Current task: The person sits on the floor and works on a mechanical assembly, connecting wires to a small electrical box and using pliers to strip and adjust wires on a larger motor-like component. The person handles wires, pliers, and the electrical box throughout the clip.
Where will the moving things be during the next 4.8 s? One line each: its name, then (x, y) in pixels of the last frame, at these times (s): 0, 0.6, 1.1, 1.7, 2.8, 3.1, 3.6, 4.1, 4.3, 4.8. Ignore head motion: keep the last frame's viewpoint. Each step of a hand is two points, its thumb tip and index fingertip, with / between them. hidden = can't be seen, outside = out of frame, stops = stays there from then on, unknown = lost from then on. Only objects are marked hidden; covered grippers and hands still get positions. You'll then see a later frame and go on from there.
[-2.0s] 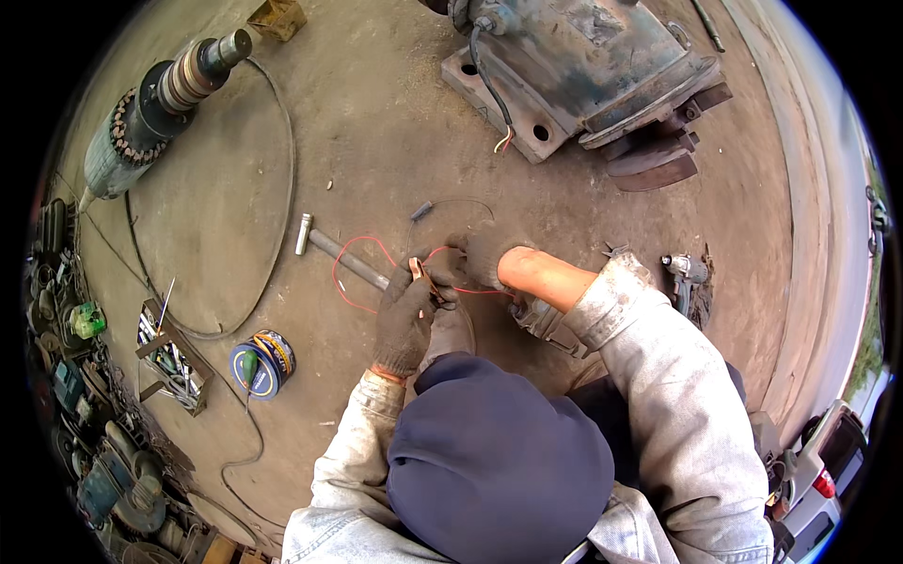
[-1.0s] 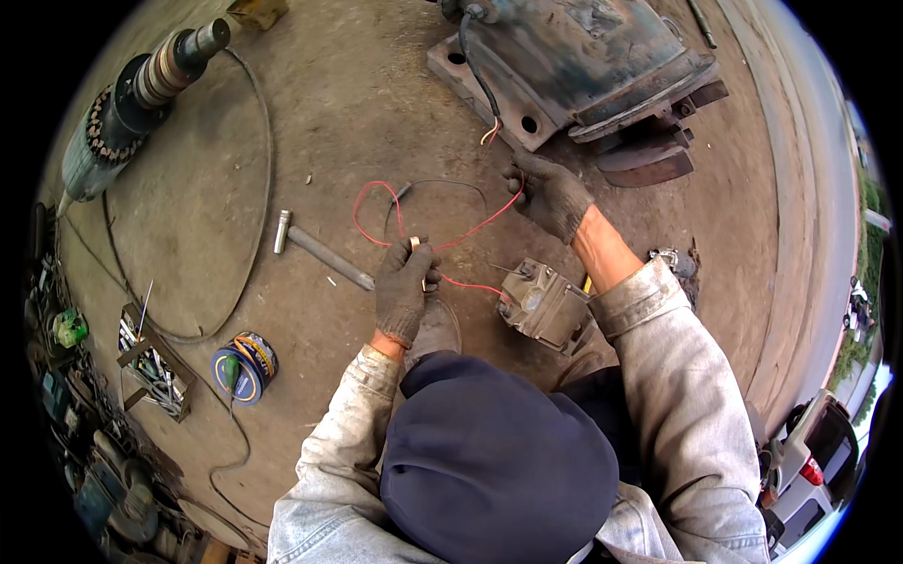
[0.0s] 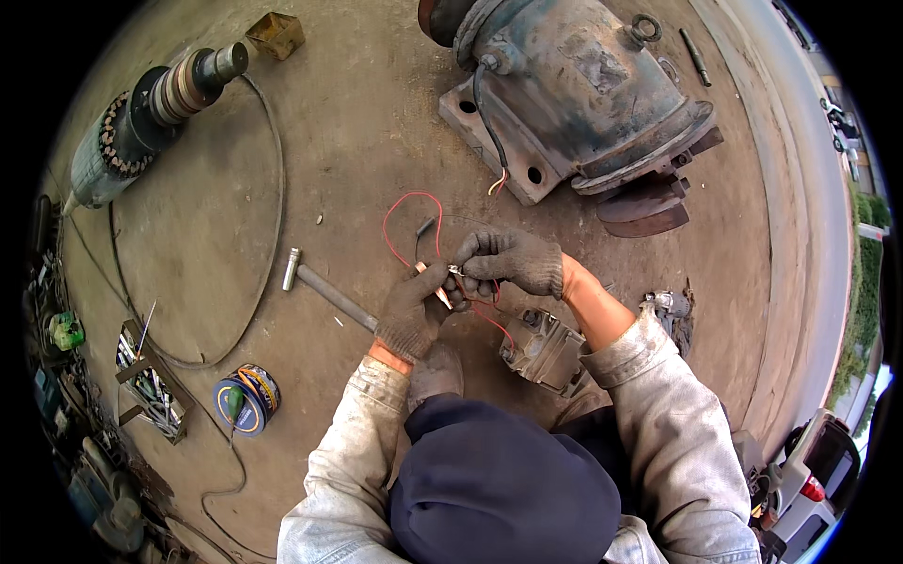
red test lead: (435, 219) (450, 219) (449, 245) (449, 236) (447, 250) (447, 250) (448, 248) (450, 243) (452, 267) (569, 283)
black test lead with copper clamp: (432, 282) (431, 272) (429, 271) (431, 288) (434, 291) (434, 291) (433, 290) (425, 296) (410, 287) (512, 221)
left hand: (436, 263)/(449, 269) (449, 262)/(454, 268) (447, 264)/(450, 265) (447, 282)/(452, 283) (448, 285)/(452, 288) (448, 286)/(450, 286) (447, 284)/(451, 286) (441, 295)/(432, 293) (423, 289)/(412, 277) (516, 246)/(493, 228)
right hand: (465, 267)/(453, 263) (467, 274)/(465, 264) (500, 234)/(504, 233) (509, 202)/(500, 207) (506, 215)/(509, 211) (501, 215)/(503, 209) (500, 215)/(501, 211) (491, 218)/(496, 209) (514, 236)/(515, 219) (610, 295)/(610, 271)

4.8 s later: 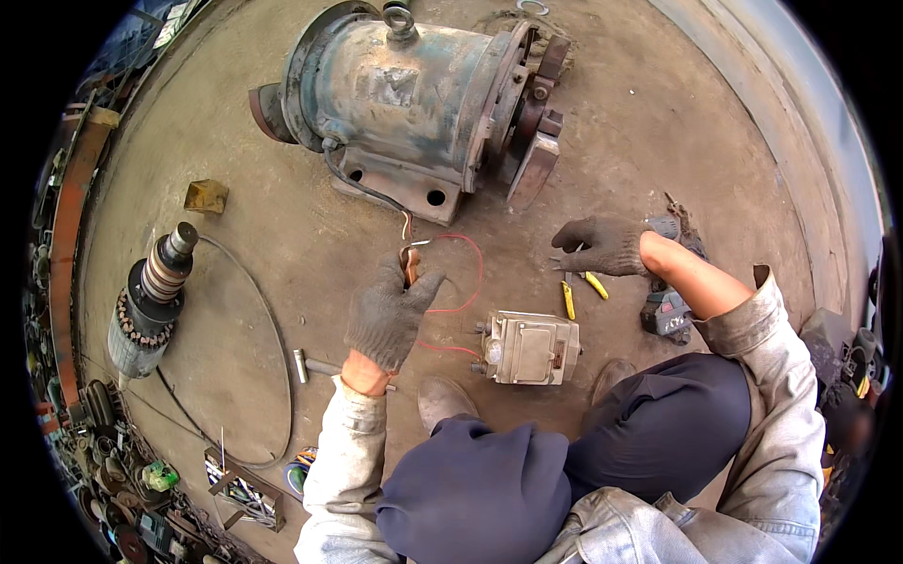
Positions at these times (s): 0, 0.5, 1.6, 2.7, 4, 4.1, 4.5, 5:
black test lead with copper clamp: (411, 264) (394, 43) (404, 58) stops
left hand: (432, 279)/(412, 272) (412, 53)/(384, 65) (514, 381)/(515, 329) (523, 370)/(532, 318) (526, 382)/(537, 321) (524, 381)/(535, 322) (528, 380)/(538, 323) (532, 381)/(537, 323)
right hand: (562, 268)/(561, 241) (553, 283)/(545, 257) (581, 340)/(568, 324) (569, 337)/(562, 329) (579, 327)/(576, 321) (565, 339)/(565, 337) (569, 329)/(568, 324) (565, 336)/(565, 332)

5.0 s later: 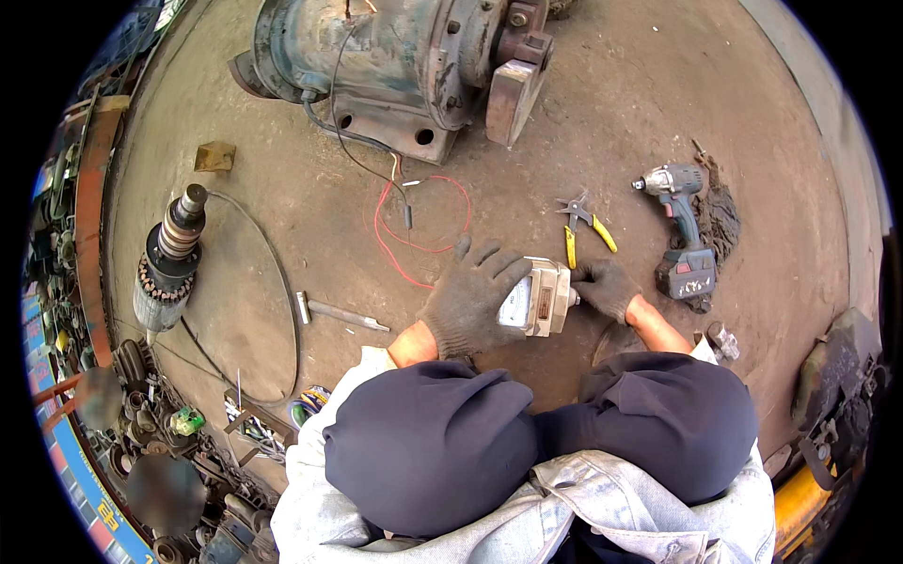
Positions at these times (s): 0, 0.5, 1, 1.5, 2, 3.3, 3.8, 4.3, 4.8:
left hand: (521, 328)/(527, 266) (528, 326)/(533, 264) (377, 198)/(373, 187) (405, 201)/(420, 198) (415, 215)/(428, 209) (431, 179)/(439, 184) (431, 177)/(444, 184) (426, 179)/(444, 183) (425, 181)/(442, 181)
right hand: (569, 283)/(571, 279) (603, 273)/(600, 276) (613, 296)/(616, 293) (610, 292)/(612, 292) (609, 287)/(607, 293) (447, 183)/(432, 156) (449, 176)/(452, 181) (446, 169)/(456, 182) (448, 164)/(454, 171)

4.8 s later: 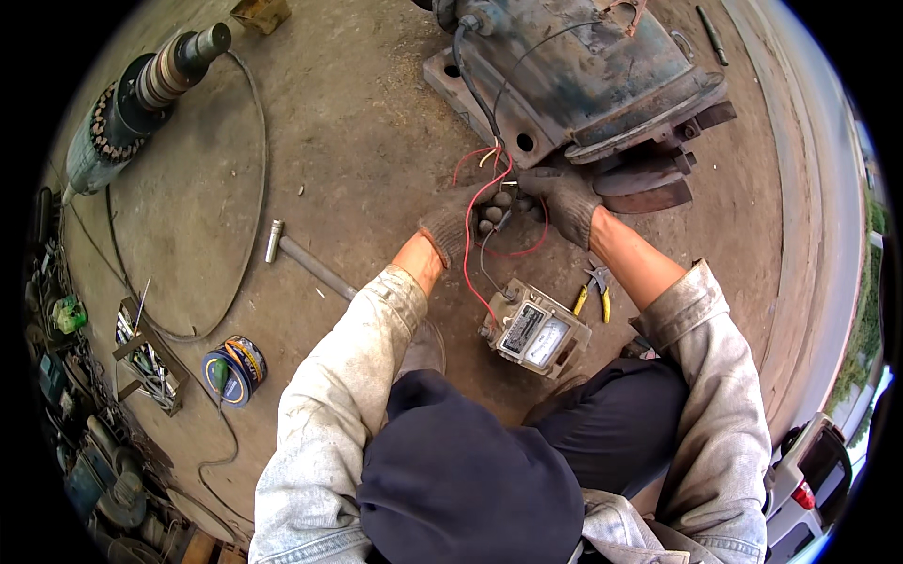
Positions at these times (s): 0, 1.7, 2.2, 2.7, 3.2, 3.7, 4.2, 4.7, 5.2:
red test lead: (468, 223) (430, 228) stops
black test lead with copper clamp: (626, 13) outside (597, 7) (480, 192) (472, 182) (466, 190) (458, 179) stops
left hand: (492, 178)/(503, 187) (462, 169)/(471, 184) (465, 169)/(476, 178) (468, 178)/(477, 179) (464, 181)/(471, 181) (437, 185)/(448, 183) (356, 232)/(362, 222) (312, 222)/(306, 205) (518, 363)/(560, 310)
right hand: (518, 176)/(515, 184) outside (610, 17)/(589, 20) (475, 209)/(487, 212) (463, 203)/(478, 210) (441, 230)/(458, 225) (478, 277)/(463, 211) (601, 314)/(597, 293) (551, 342)/(546, 325)

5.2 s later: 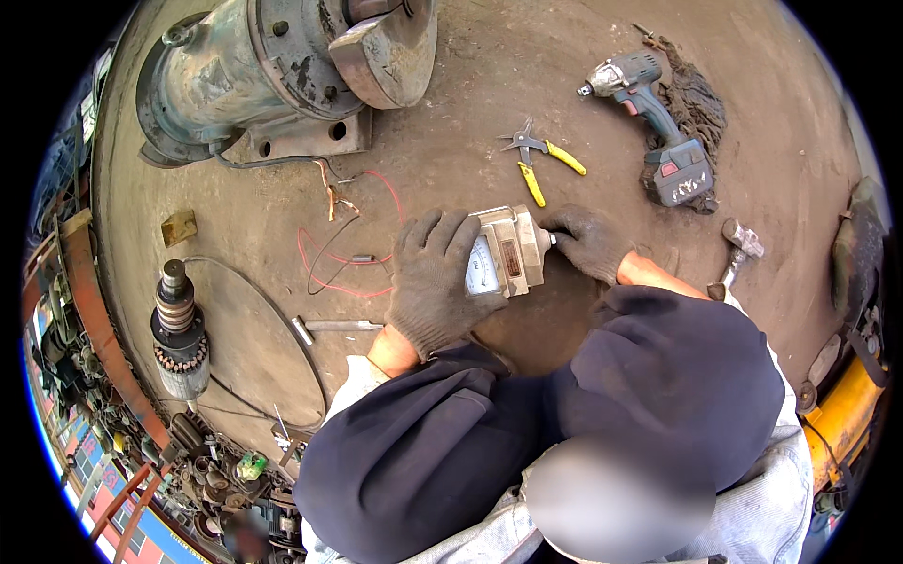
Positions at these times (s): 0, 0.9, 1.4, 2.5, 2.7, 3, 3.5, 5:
black test lead with copper clamp: (336, 202) (336, 202) (346, 194) (368, 206) (343, 186) (360, 157) (361, 191) (345, 237)
left hand: (499, 292)/(481, 220) (506, 289)/(486, 219) (348, 196)/(331, 203) (379, 188)/(388, 200) (362, 172)/(359, 183) (371, 164)/(363, 165) (388, 184)/(388, 177) (349, 223)/(354, 226)
right hand: (554, 235)/(544, 220) (558, 215)/(553, 209) (572, 228)/(563, 215) (570, 210)/(567, 208) (568, 208)/(565, 208) (596, 154)/(589, 148) (211, 8)/(196, 12) (446, 173)/(440, 142)

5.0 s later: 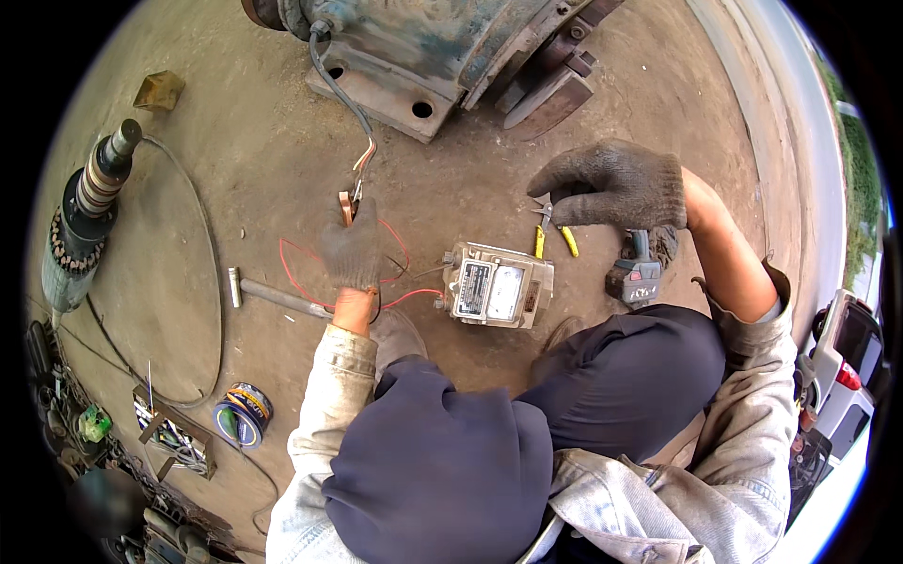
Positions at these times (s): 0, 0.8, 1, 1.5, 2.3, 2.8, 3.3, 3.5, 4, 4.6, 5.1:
beige insulation tester box: (498, 288) (476, 302) (483, 297) (518, 289) (504, 287) (509, 285) (507, 274) (525, 262) (528, 264) (126, 501) (244, 526)
red test lead: (296, 275) (296, 275) (296, 275) (296, 275) (296, 275) (296, 275) (296, 275) (296, 275) (296, 275) (295, 430) (307, 512)
black test lead with copper clamp: (347, 207) (327, 207) (335, 219) (515, 304) hidden hidden hidden hidden hidden (113, 528) (233, 532)
left hand: (364, 196)/(359, 202) (341, 206)/(326, 207) (353, 216)/(346, 224) (501, 310)/(524, 289) (505, 333)/(529, 294) (517, 309)/(538, 285) (514, 310)/(550, 270) (517, 312)/(555, 271) (501, 307)/(529, 234) unknown
right hand: (561, 215)/(543, 185) (465, 311)/(441, 269) (472, 309)/(447, 271) (556, 257)/(553, 230) (638, 182)/(647, 171) (673, 234)/(672, 230) (377, 173)/(298, 60) (562, 275)/(538, 236) (557, 264)/(529, 219) (541, 250)/(506, 218) (537, 243)/(506, 220)

